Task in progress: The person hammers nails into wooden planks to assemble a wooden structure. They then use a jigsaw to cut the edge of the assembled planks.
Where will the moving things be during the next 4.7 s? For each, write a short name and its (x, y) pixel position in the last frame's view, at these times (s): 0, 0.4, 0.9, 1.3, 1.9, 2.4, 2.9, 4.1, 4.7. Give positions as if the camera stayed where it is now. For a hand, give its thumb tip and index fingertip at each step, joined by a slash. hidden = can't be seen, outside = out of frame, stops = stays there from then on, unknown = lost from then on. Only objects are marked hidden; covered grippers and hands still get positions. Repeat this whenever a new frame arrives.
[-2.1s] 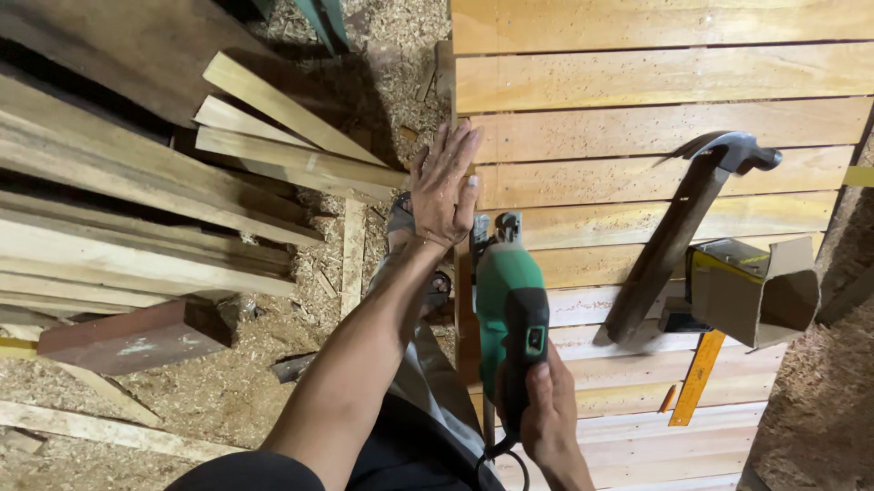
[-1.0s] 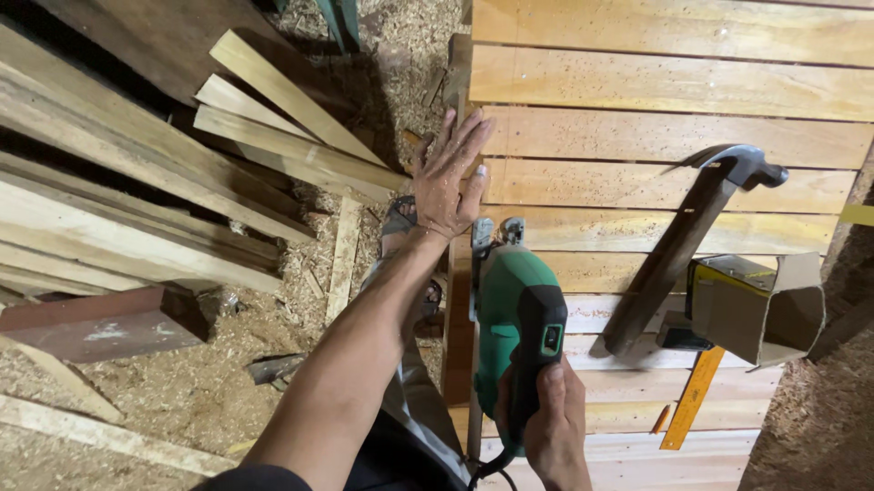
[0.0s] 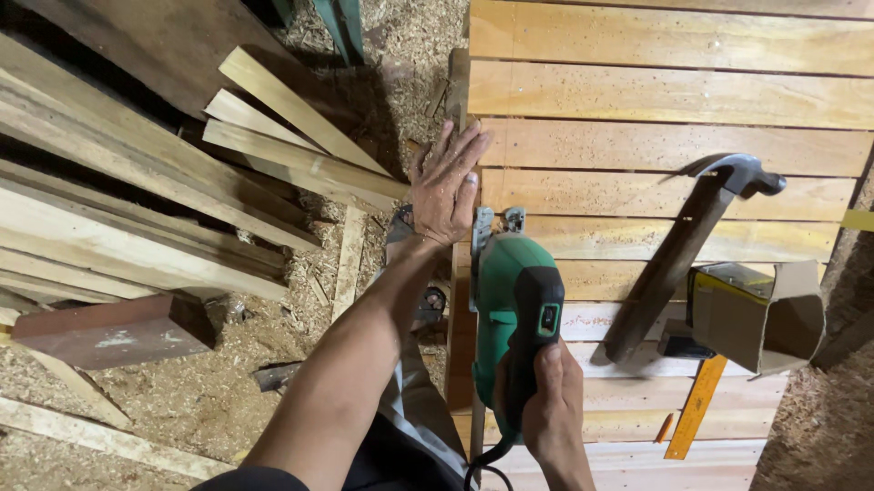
green and black jigsaw: (519, 303) (517, 308) (517, 308) (516, 305) (521, 296) (522, 284) (524, 273) (528, 253) (528, 244)
left hand: (472, 170)/(486, 135) (471, 172)/(485, 134) (471, 177)/(485, 145) (470, 177)/(484, 144) (466, 176)/(483, 145) (473, 132)/(477, 92) (469, 133)/(480, 93) (465, 135)/(480, 95) (466, 123)/(473, 79)
right hand: (557, 340)/(513, 352) (560, 354)/(513, 357) (560, 364)/(514, 351) (554, 353)/(512, 345) (562, 346)/(518, 337) (562, 330)/(518, 328) (566, 323)/(520, 319) (576, 298)/(527, 296) (576, 286)/(524, 294)

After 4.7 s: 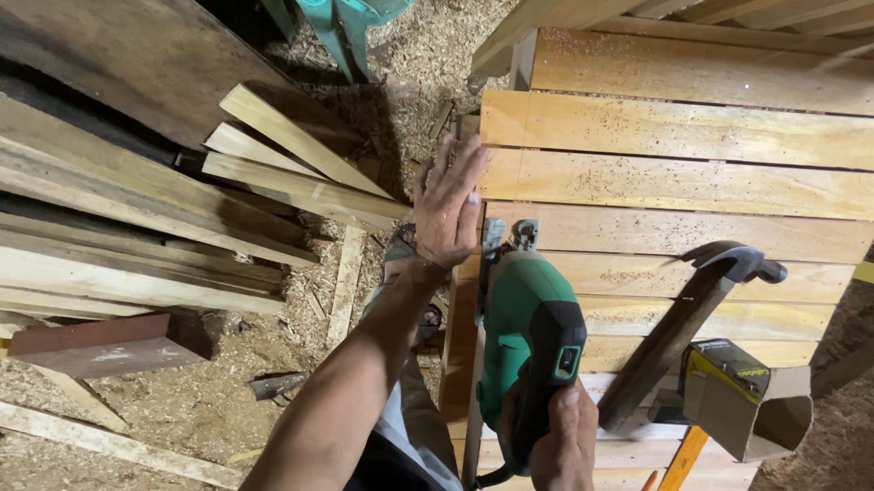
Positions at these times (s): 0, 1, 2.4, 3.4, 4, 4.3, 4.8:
green and black jigsaw: (530, 327) (538, 305) (541, 283) (536, 273) (532, 291) (529, 292) (536, 277)
left hand: (473, 190)/(483, 148) (480, 171)/(495, 129) (475, 174)/(492, 132) (478, 138)/(488, 88) (473, 152)/(484, 102) (472, 155)/(482, 105) (473, 148)/(486, 104)
right hand: (575, 388)/(523, 371) (589, 357)/(533, 349) (596, 329)/(534, 326) (583, 315)/(532, 303) (581, 360)/(532, 329) (578, 360)/(530, 333) (582, 337)/(534, 320)

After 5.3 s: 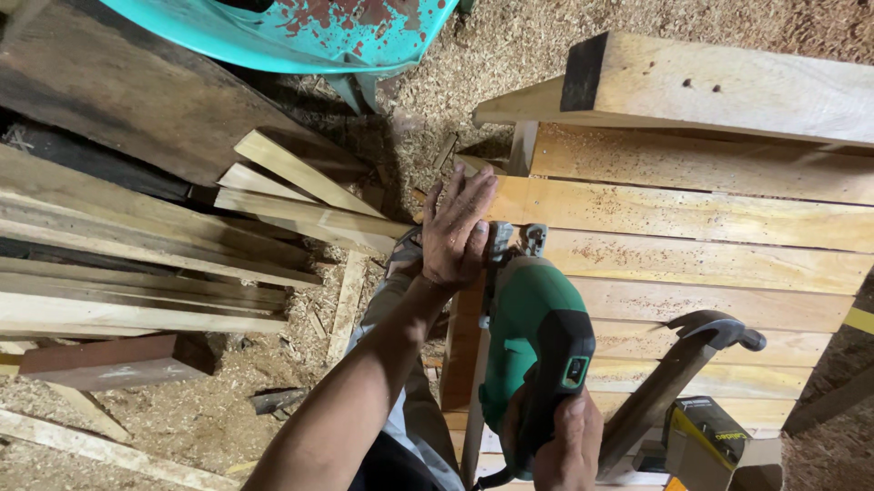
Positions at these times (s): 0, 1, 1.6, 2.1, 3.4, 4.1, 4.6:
green and black jigsaw: (538, 336) (541, 318) (543, 317) (544, 317) (557, 286) (560, 273) (561, 268)
left hand: (478, 223)/(491, 180) (479, 218)/(493, 180) (482, 220)/(495, 184) (481, 221)/(493, 187) (485, 192)/(481, 184) stops
right hand: (583, 401)/(534, 372) (590, 381)/(537, 354) (590, 379)/(540, 355) (592, 379)/(539, 357) (616, 335)/(553, 321) (621, 317)/(552, 311) (622, 305)/(551, 302)

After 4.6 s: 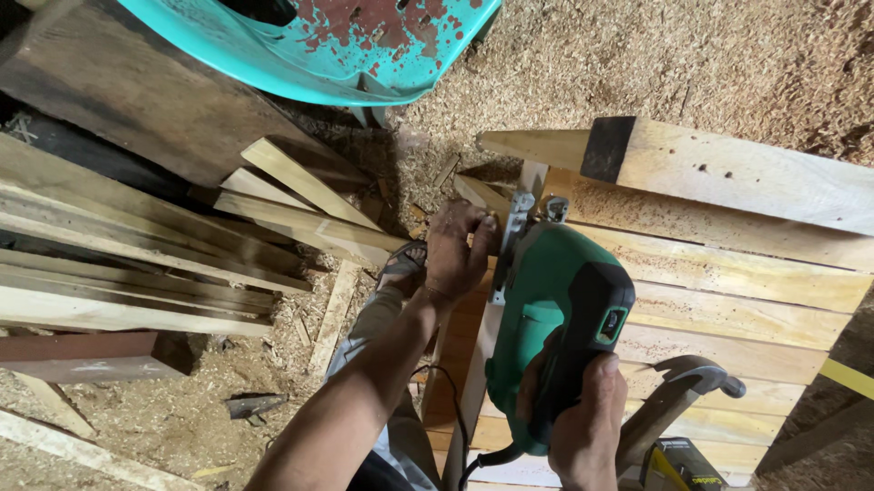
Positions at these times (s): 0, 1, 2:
green and black jigsaw: (560, 311) (548, 425) outside
small wooden plank offcut: (489, 218) (461, 171) (396, 245)
left hand: (487, 220)/(485, 222) (465, 216)/(483, 193) (444, 345)/(467, 314)
right hand: (617, 354)/(547, 342) outside/(540, 436) outside

